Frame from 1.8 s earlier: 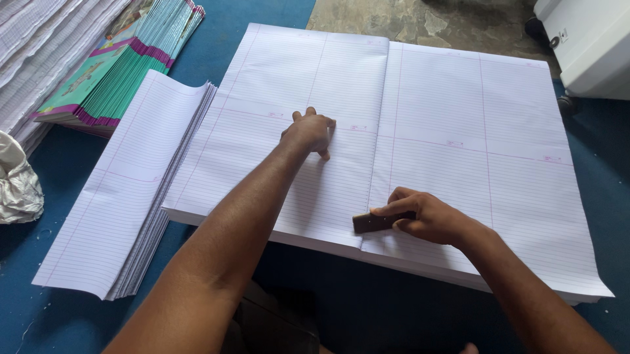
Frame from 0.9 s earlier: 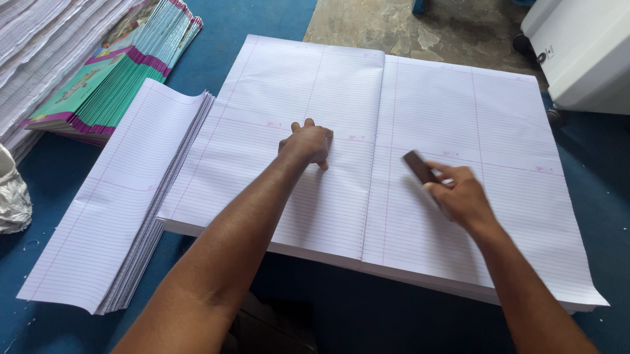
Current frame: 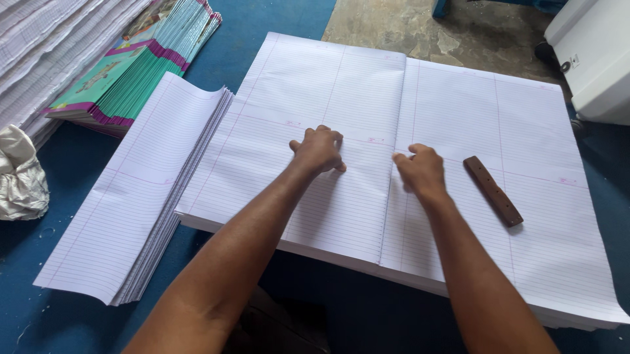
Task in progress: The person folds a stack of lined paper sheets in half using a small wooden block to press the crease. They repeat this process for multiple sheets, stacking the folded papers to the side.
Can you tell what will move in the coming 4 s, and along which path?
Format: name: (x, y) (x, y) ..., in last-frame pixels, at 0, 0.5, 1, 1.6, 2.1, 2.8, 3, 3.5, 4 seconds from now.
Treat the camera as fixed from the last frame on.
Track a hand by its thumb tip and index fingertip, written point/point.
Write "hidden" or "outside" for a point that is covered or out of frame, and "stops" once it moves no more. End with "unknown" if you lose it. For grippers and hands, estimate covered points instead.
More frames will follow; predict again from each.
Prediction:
folded bunch of lined paper sheets: (296, 143) (296, 139) (343, 149) (331, 150) (325, 148) (320, 142) stops
left hand: (346, 169)/(341, 141) (328, 141)/(321, 131) (267, 138)/(252, 136) (275, 142)/(272, 141) (275, 142)/(274, 139) (283, 141)/(275, 138) (279, 139)/(274, 137) (276, 139)/(273, 136) (274, 140)/(273, 136)
right hand: (396, 155)/(412, 150) (379, 142)/(383, 150) (426, 150)/(435, 155) (395, 151)/(385, 135) (348, 160)/(375, 129) (313, 151)/(339, 124) (311, 151)/(337, 125) (332, 134)/(346, 114) (325, 145)/(344, 118)

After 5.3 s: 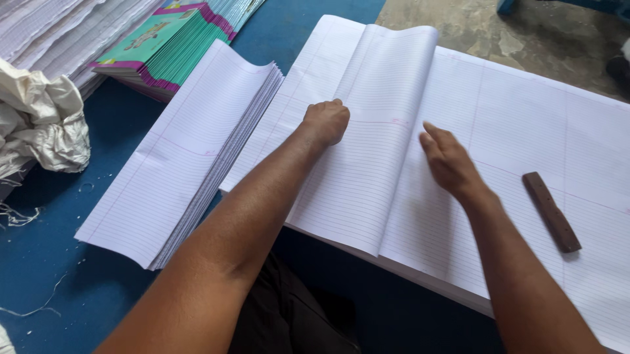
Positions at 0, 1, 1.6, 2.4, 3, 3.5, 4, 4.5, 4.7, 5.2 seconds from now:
small dark wooden block: (551, 211) (489, 183) (399, 178) (426, 95) (440, 55) (442, 53) (426, 89) (412, 135) (404, 159) (383, 221)
left hand: (330, 124)/(335, 127) (354, 166)/(351, 129) (355, 168)/(372, 116) stops
right hand: (423, 136)/(426, 125) (493, 197)/(491, 192) (398, 194)/(394, 171) (426, 112)/(428, 91) (439, 72)/(447, 57) (439, 69)/(449, 56) (424, 106)/(427, 88) (411, 147)/(407, 128) (403, 170)/(396, 152) (385, 229)/(370, 213)

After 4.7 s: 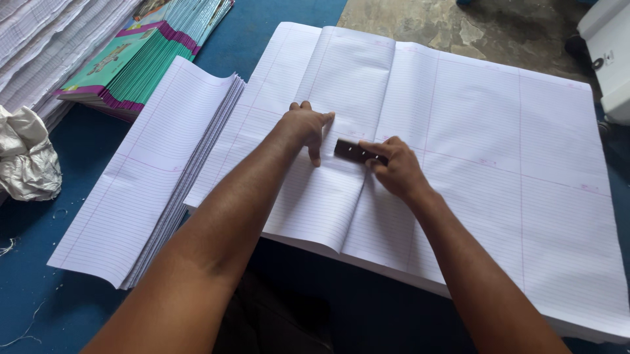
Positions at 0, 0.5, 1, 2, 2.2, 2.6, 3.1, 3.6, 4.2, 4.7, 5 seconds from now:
small dark wooden block: (362, 153) (345, 216) (344, 243) (629, 251) outside (620, 338) (617, 345) stops
folded bunch of lined paper sheets: (331, 136) (332, 137) (329, 136) (330, 131) (331, 131) (330, 131) (324, 128) (363, 126) (445, 143) (401, 151) (392, 153)
left hand: (319, 168)/(332, 113) (318, 167)/(331, 115) (319, 165)/(331, 116) (375, 175)/(357, 161) (372, 170)/(359, 155) (370, 171)/(358, 146) (357, 157)/(355, 121) (383, 134)/(394, 94) (434, 105)/(409, 61) (368, 135)/(363, 122) (353, 152)/(339, 139)
right hand: (369, 164)/(361, 146) (355, 224)/(339, 209) (357, 249)/(340, 234) (625, 253)/outside outside (617, 296)/(619, 306) outside (502, 222)/(511, 202) (502, 206)/(481, 207) (448, 193)/(440, 197) (423, 197)/(436, 188)

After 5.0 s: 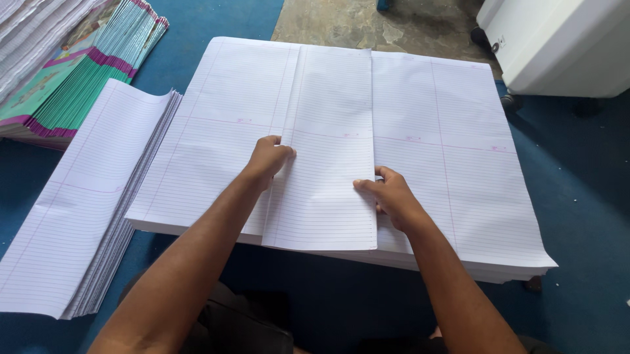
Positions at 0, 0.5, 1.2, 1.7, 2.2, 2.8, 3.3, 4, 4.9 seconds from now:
folded bunch of lined paper sheets: (328, 148) (291, 138) (131, 144) (78, 185) (95, 199) (99, 199) (101, 201) (102, 189) (102, 189)
left hand: (293, 152)/(280, 143) (260, 136)/(255, 125) (73, 146)/(74, 122) (24, 198)/(20, 179) (47, 214)/(41, 197) (55, 215)/(45, 198) (57, 213)/(49, 209) (82, 171)/(74, 153) (301, 184)/(318, 176)
right hand: (357, 181)/(371, 173) (299, 170)/(315, 156) (112, 194)/(143, 177) (59, 241)/(88, 219) (79, 254)/(110, 231) (87, 254)/(125, 220) (84, 256)/(139, 225) (72, 222)/(77, 201) (353, 190)/(361, 178)

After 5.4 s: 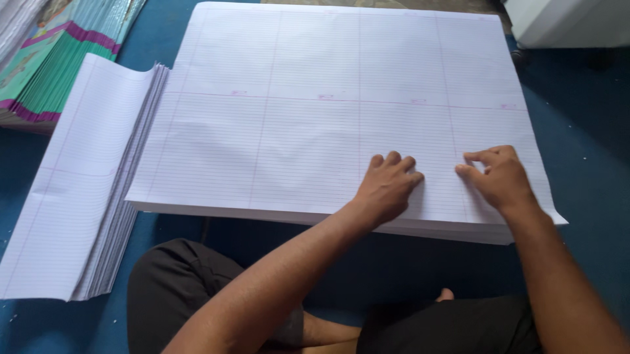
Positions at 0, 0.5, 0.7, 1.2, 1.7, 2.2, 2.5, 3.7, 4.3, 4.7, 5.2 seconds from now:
left hand: (400, 182)/(415, 180) (484, 229)/(488, 210) (506, 226)/(510, 211) (547, 217)/(535, 213) (548, 209)/(540, 211) (543, 209)/(537, 211) (544, 214)/(535, 211) (498, 119)/(493, 125) (540, 146)/(526, 150) stops
right hand: (456, 170)/(467, 159) (532, 191)/(553, 179) (540, 192)/(557, 192) (552, 176)/(556, 190) (607, 163)/(587, 199) (598, 166)/(582, 206) (567, 175)/(561, 216) (572, 197)/(557, 226) (558, 211)/(563, 237) (562, 211)/(563, 217) (551, 211)/(560, 216)

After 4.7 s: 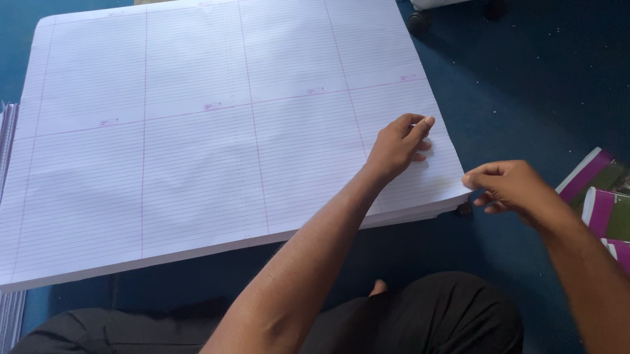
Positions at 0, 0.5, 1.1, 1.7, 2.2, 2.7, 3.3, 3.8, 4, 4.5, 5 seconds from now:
right hand: (466, 179)/(470, 182) (459, 180)/(468, 182) (458, 170)/(466, 173) (458, 177)/(466, 178) (459, 175)/(466, 172) (455, 177)/(464, 170) (452, 180)/(463, 174) (454, 180)/(464, 168) (454, 178)/(463, 166) (450, 180)/(456, 167) (450, 182)/(461, 163)

